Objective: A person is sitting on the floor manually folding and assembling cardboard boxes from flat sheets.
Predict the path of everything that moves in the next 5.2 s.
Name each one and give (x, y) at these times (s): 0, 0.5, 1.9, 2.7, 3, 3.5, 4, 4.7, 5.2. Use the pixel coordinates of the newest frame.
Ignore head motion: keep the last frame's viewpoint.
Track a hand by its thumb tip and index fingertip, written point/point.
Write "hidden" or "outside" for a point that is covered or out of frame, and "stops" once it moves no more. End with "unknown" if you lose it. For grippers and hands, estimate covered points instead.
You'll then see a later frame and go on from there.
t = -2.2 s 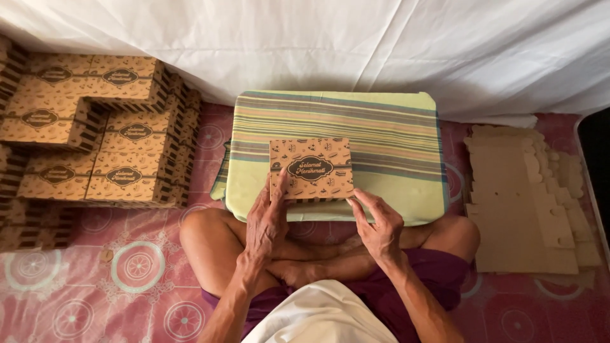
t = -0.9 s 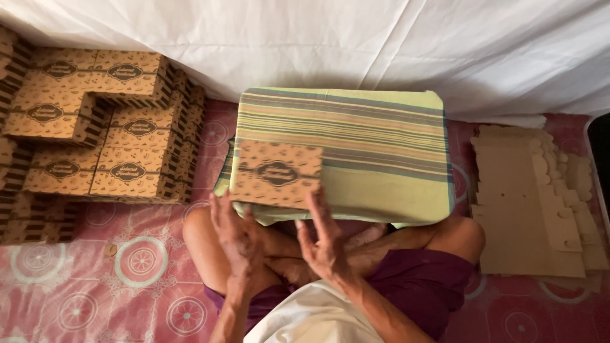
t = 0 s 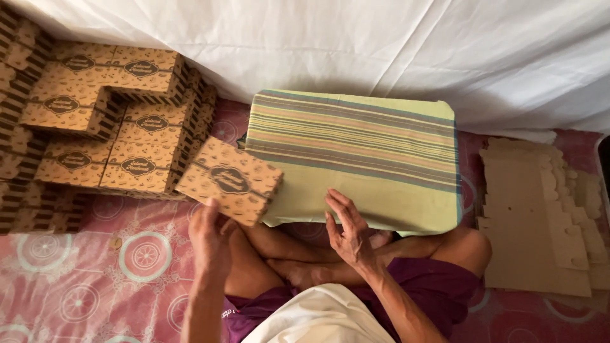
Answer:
assembled printed cardboard box: (230, 180) (127, 123) (159, 116) stops
flat printed cardboard box sheet: (529, 217) (529, 217) (529, 217) (529, 217) (542, 220) (534, 222) (527, 217) (551, 222) (523, 191)
left hand: (212, 204)/(224, 206) (117, 140)/(128, 141) (214, 147)/(204, 137) (276, 159)/(262, 141) stops
right hand: (328, 215)/(325, 197) (318, 222)/(316, 205) (459, 222)/(465, 206) (478, 254)/(490, 243) (480, 252)/(487, 254) (512, 252)/(514, 258) (549, 243)/(549, 253) (608, 221)/(606, 232) (568, 199)/(563, 212)

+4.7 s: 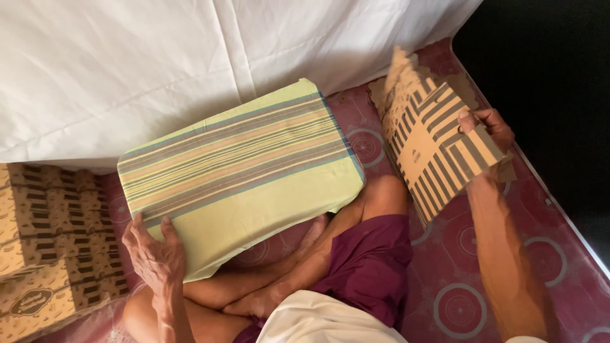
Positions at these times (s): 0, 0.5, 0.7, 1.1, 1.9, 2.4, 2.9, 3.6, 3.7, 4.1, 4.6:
flat printed cardboard box sheet: (429, 138) (389, 128) (379, 129) (405, 129) (436, 143) (433, 141) (433, 141) (434, 141) (434, 140) (435, 133) (441, 130)
right hand: (464, 115)/(468, 125) (420, 119)/(425, 130) (402, 121)/(404, 134) (457, 107)/(462, 111) (410, 192)/(417, 177) (402, 185)/(412, 170) (406, 182)/(412, 175) (421, 183)/(426, 180) (423, 184)/(429, 182) (446, 162)/(447, 165) (465, 127)/(471, 120)

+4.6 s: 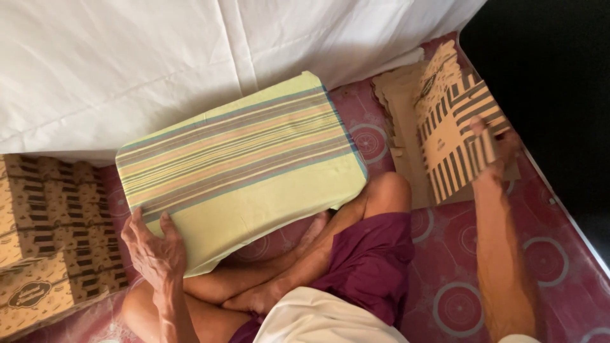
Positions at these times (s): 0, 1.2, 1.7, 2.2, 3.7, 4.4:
flat printed cardboard box sheet: (450, 129) (269, 144) (236, 162) (229, 171) (229, 172) (238, 163)
left hand: (166, 216)/(138, 207) (237, 232)/(233, 220) (170, 235)/(181, 203) (152, 229)/(149, 205) (129, 208)/(132, 182) (162, 195)/(160, 140)
right hand: (476, 127)/(482, 120) (238, 176)/(238, 175) (286, 108)/(286, 93) (280, 70)/(269, 70) (296, 118)/(277, 109) (307, 103)/(293, 96)

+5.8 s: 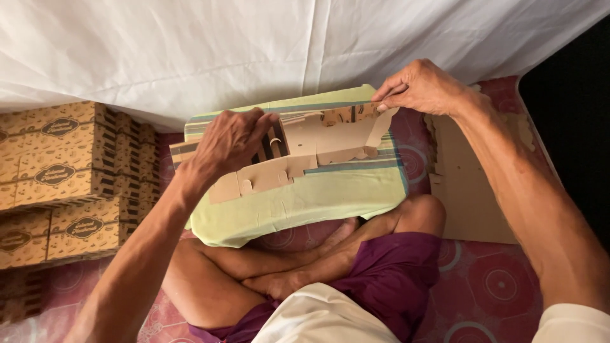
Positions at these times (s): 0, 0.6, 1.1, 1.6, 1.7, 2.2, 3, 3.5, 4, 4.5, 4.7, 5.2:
flat printed cardboard box sheet: (291, 146) (290, 148) (289, 154) (288, 165) (289, 165) (289, 176) (297, 173) (293, 168) (292, 164) (291, 162) stops
left hand: (272, 117)/(254, 139) (292, 125)/(277, 134) (286, 131)/(269, 138) (279, 147)/(288, 137) (278, 155)/(283, 143) (283, 180)/(288, 164) (284, 189)/(297, 172) (288, 204)/(294, 176) (241, 213)/(245, 181) (234, 188)/(242, 172) (237, 195)/(246, 174) (309, 189)/(313, 161)
right hand: (383, 109)/(374, 99) (382, 109)/(380, 101) (368, 122)/(358, 121) (366, 133)/(348, 130) (369, 139)/(350, 136) (372, 167)/(350, 157) (367, 184)/(348, 173) (365, 178)/(350, 163) (367, 176)/(348, 159) (371, 174)/(347, 155) stops

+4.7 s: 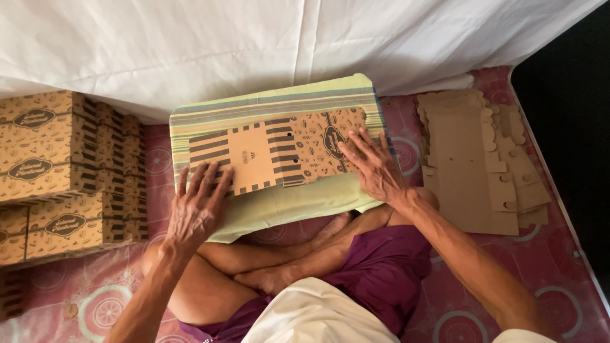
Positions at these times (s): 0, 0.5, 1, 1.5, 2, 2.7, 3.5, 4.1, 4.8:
left hand: (223, 190)/(232, 168) (299, 181)/(302, 152) (296, 178)/(301, 156) (296, 177)/(299, 151) (295, 177)/(298, 150) (296, 179)/(297, 151) (296, 186)/(297, 155) (322, 194)/(324, 165) (319, 191)/(322, 166)
right hand: (364, 162)/(337, 144) (359, 161)/(338, 143) (362, 160)/(338, 141) (360, 153)/(339, 135) (349, 162)/(340, 122) (343, 98)/(348, 98) (349, 108)/(353, 106) (353, 121)/(354, 120) (327, 137)/(333, 129)

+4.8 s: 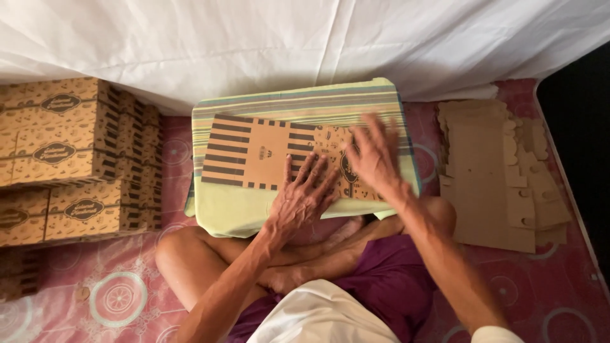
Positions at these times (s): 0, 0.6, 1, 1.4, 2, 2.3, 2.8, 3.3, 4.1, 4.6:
left hand: (334, 194)/(338, 169) (322, 153)/(334, 129) (275, 145)/(277, 116) (227, 141)/(215, 112) (344, 189)/(329, 157) (275, 179)/(257, 151) (216, 171)/(190, 151) (343, 184)/(336, 154) (221, 175)/(209, 152) (328, 159)/(341, 135)
right hand: (344, 140)/(351, 132) (330, 160)/(333, 136) (328, 162)/(332, 133) (342, 167)/(349, 135) (343, 167)/(351, 135) (344, 167)/(350, 134) (343, 168)/(349, 135) (344, 167)/(350, 134) (345, 168)/(338, 139) (339, 171)/(339, 137)

